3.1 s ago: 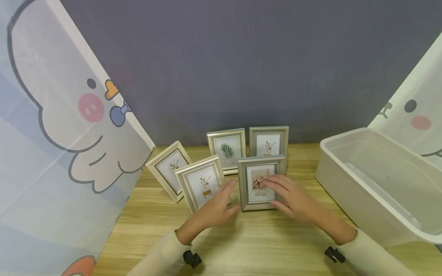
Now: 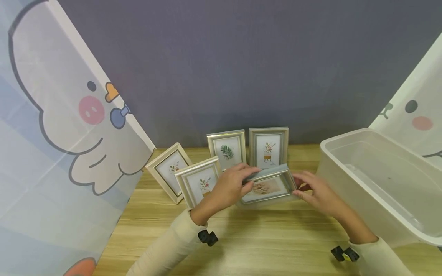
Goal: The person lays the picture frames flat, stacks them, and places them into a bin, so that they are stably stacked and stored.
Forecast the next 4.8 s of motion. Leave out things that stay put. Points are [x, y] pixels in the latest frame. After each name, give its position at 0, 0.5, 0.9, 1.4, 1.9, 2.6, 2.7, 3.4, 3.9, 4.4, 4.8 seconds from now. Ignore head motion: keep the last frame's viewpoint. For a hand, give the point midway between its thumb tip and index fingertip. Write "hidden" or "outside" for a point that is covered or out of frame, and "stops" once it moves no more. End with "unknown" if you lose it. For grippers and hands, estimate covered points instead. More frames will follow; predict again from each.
left hand: [258, 177] [265, 182] [266, 183] [255, 179] [242, 178] [242, 169] [242, 170] [241, 171] [241, 172] [242, 180] [242, 180]
right hand: [294, 187] [288, 198] [288, 201] [294, 198] [300, 198] [299, 200] stops

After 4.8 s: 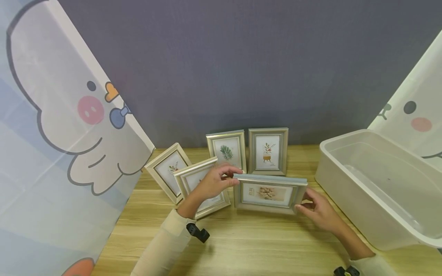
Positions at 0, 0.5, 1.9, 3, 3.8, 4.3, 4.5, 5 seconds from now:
silver picture frame with pink flower print: [269, 193] [270, 198] [272, 214] stops
left hand: [241, 180] [243, 178] [249, 193] [248, 199] [227, 185] [179, 184] [173, 187] [182, 199]
right hand: [299, 203] [303, 200] [301, 213] [299, 217] [293, 188] [266, 171] [251, 167] [218, 159]

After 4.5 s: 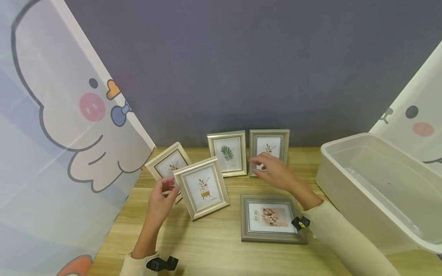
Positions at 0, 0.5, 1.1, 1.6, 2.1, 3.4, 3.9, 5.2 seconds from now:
champagne gold picture frame with potted plant print: [203, 188] [203, 188] [203, 188] [202, 185] [205, 183] [225, 175] [230, 174] [240, 178]
left hand: [173, 186] [182, 198] [184, 201] [182, 197] [183, 189] [211, 165] [227, 163] [219, 164]
right hand: [251, 168] [219, 160] [210, 160] [211, 157] [219, 155] [251, 179] [256, 183] [268, 188]

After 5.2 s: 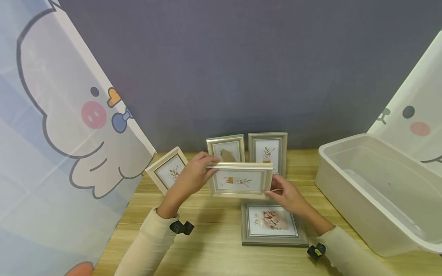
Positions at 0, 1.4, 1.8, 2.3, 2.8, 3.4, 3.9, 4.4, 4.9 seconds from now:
champagne gold picture frame with potted plant print: [239, 180] [239, 185] [240, 186] [242, 184] [244, 182] [247, 187] [256, 199] [268, 207] [273, 216]
left hand: [218, 167] [215, 165] [215, 165] [214, 164] [216, 167] [220, 170] [231, 180] [243, 189] [247, 196]
right hand: [267, 190] [268, 194] [268, 193] [270, 193] [270, 192] [276, 195] [285, 198] [296, 205] [301, 212]

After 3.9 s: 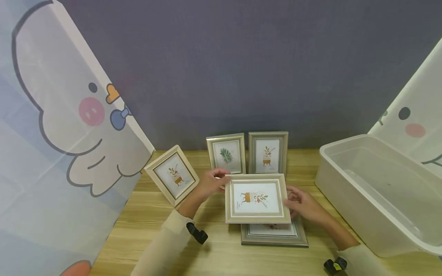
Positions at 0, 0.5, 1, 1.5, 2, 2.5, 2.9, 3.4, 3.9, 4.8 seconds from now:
champagne gold picture frame with potted plant print: [257, 199] [268, 207] [273, 216] stops
left hand: [231, 179] [243, 189] [247, 196] [247, 199] [247, 200] [242, 196] [219, 189] [184, 183] [151, 186] [154, 187]
right hand: [285, 198] [297, 205] [301, 212] [301, 215] [301, 215] [302, 210] [296, 191] [260, 174] [226, 155] [168, 151]

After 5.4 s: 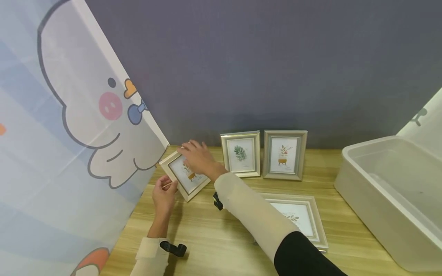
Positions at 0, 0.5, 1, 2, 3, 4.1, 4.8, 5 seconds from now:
cream picture frame with dark inner trim and plant print: [187, 172] [189, 173] [189, 173] [198, 171] [234, 169] [275, 187] [277, 192] [277, 193]
left hand: [169, 182] [171, 183] [170, 183] [179, 171] [230, 159] [245, 174] stops
right hand: [177, 156] [178, 152] [180, 155] [207, 160] [260, 171] [309, 194] [312, 199] [312, 199]

